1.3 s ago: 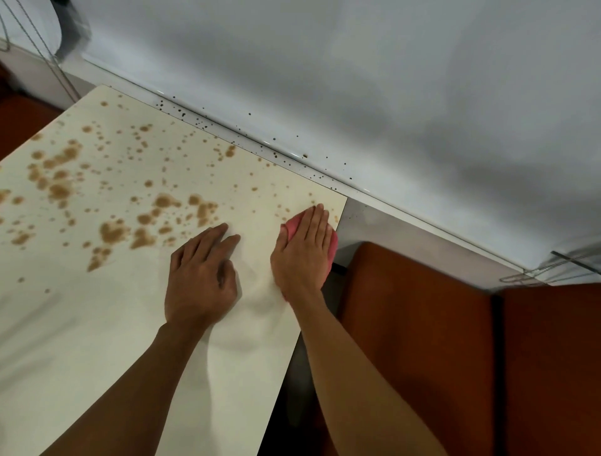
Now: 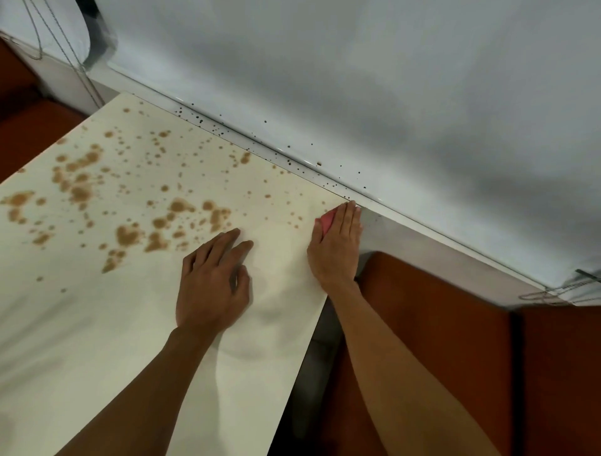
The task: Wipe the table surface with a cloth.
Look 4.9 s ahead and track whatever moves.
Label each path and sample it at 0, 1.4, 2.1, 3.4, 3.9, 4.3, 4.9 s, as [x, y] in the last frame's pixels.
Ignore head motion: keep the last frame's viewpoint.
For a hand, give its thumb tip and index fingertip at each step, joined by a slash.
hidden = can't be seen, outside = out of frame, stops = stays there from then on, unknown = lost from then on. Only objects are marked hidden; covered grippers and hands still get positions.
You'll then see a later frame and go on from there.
pink cloth: [336, 233] [312, 263] [316, 255] [299, 236] [289, 260] [275, 284] [297, 257]
left hand: [239, 272]/[247, 245] [234, 269]/[241, 244] [198, 255]/[197, 231] [200, 249]/[191, 225] [198, 251]/[191, 224] [193, 257]/[192, 227] [185, 262]/[190, 234]
right hand: [322, 223]/[350, 208] [282, 262]/[292, 227] [281, 230]/[309, 206] [265, 237]/[269, 204] [252, 269]/[254, 232] [236, 297]/[238, 255] [265, 237]/[290, 211]

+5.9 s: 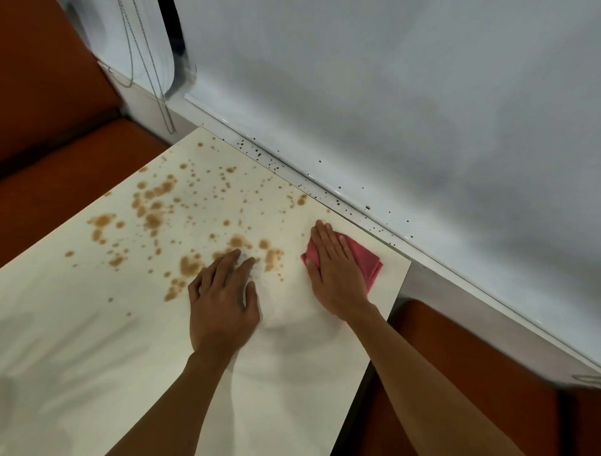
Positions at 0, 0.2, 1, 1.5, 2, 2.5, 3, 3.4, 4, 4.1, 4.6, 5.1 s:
pink cloth: [343, 264] [360, 263] [355, 269] [353, 260] [341, 267] [311, 284] [330, 276] [326, 252] [328, 234] [312, 234] [314, 241] [326, 242]
right hand: [312, 255]/[320, 227] [332, 240]/[348, 218] [323, 253]/[333, 225] [324, 243]/[334, 217] [309, 249]/[328, 225] [277, 274]/[290, 245] [297, 282]/[298, 249] [294, 250]/[298, 221] [297, 216]/[311, 194] [280, 224]/[288, 199] [284, 240]/[283, 212] [295, 228]/[301, 201]

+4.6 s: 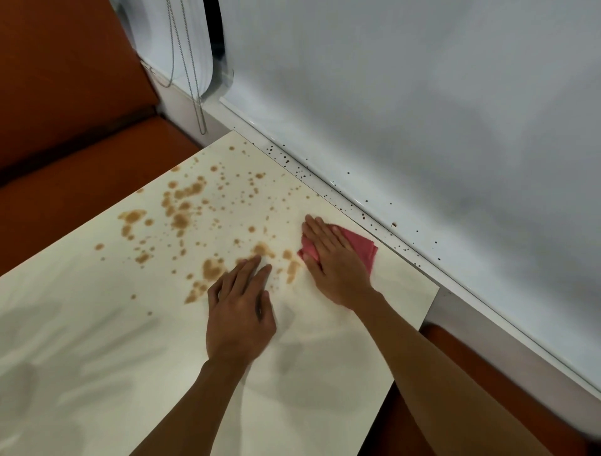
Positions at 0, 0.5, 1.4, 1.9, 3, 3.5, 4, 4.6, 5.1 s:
pink cloth: [339, 256] [352, 258] [321, 312] [337, 336] [309, 297] [312, 304] [337, 290] [319, 256] [299, 264]
left hand: [261, 294]/[266, 268] [262, 292]/[265, 266] [220, 303]/[211, 274] [217, 302]/[210, 272] stops
right hand: [308, 252]/[309, 223] [321, 240]/[328, 213] [281, 305]/[294, 268] [297, 330]/[306, 291] [271, 280]/[292, 249] [273, 307]/[278, 269] [300, 281]/[309, 247] [284, 236]/[300, 211] [262, 254]/[271, 225]

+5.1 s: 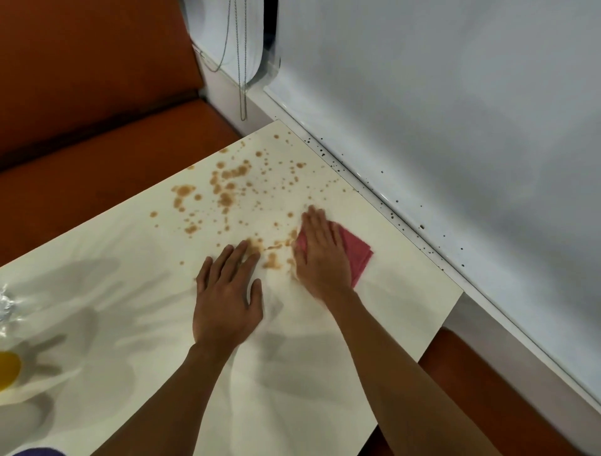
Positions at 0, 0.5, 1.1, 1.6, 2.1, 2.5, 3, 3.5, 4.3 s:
pink cloth: [333, 253] [331, 301] [367, 297] [330, 289] [313, 281] [319, 266] [316, 272] [340, 264] [330, 268]
left hand: [254, 281]/[253, 252] [253, 282]/[253, 252] [247, 282]/[254, 253] [219, 276]/[217, 252] stops
right hand: [300, 239]/[311, 213] [296, 297]/[306, 262] [341, 271]/[368, 251] [298, 262]/[326, 239] [277, 270]/[292, 238] [282, 253]/[297, 224] [280, 273]/[284, 240] [306, 255]/[313, 225] [296, 267]/[297, 236]

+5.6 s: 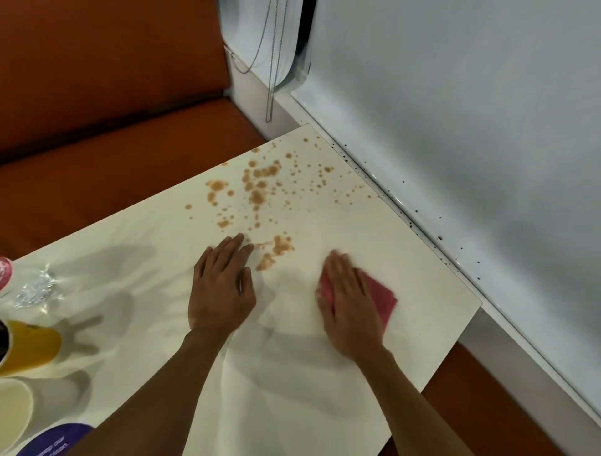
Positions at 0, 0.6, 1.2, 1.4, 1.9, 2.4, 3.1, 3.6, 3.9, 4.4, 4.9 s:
pink cloth: [357, 300] [322, 273] [334, 283] [328, 259] [303, 275] [318, 293] [312, 276] [293, 279] [321, 267] [298, 260] [377, 267]
left hand: [243, 268]/[248, 244] [241, 269]/[244, 245] [240, 268]/[246, 244] [241, 268]/[245, 244] [239, 269]/[245, 245] [239, 267]/[244, 243] [237, 271]/[245, 245] [219, 263]/[218, 240] [215, 264]/[216, 240] [209, 266]/[215, 241] [248, 248]/[245, 227]
right hand: [323, 290]/[332, 258] [287, 257]/[303, 230] [299, 286]/[301, 252] [294, 239]/[311, 214] [268, 275]/[273, 241] [284, 303]/[283, 266] [279, 258]/[296, 232] [257, 275]/[268, 242] [287, 247]/[305, 221] [261, 243]/[276, 216] [350, 239]/[371, 220]

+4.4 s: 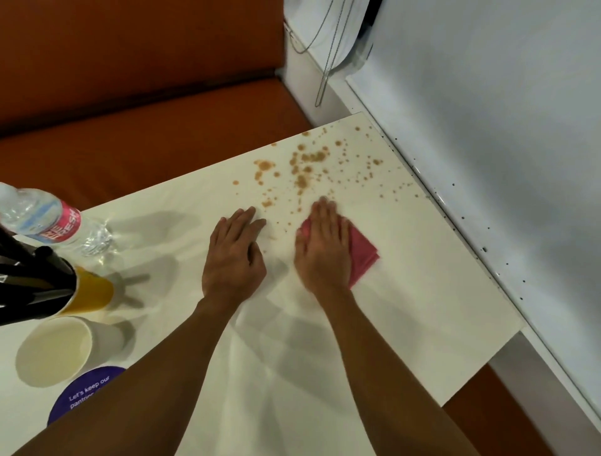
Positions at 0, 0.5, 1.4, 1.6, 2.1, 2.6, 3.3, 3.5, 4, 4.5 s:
pink cloth: [338, 250] [417, 270] [419, 234] [387, 220] [409, 231] [431, 232] [400, 210] [420, 216] [415, 205] [399, 190]
left hand: [252, 242]/[260, 219] [291, 230]/[290, 210] [315, 218]/[309, 198] stops
right hand: [303, 228]/[321, 203] [394, 237]/[418, 221] [390, 212]/[406, 192] [356, 202]/[369, 179] [378, 221]/[387, 195] [402, 209]/[418, 188] [369, 197]/[378, 173] [394, 193]/[409, 173] [388, 180]/[405, 162] [372, 164]/[387, 147]

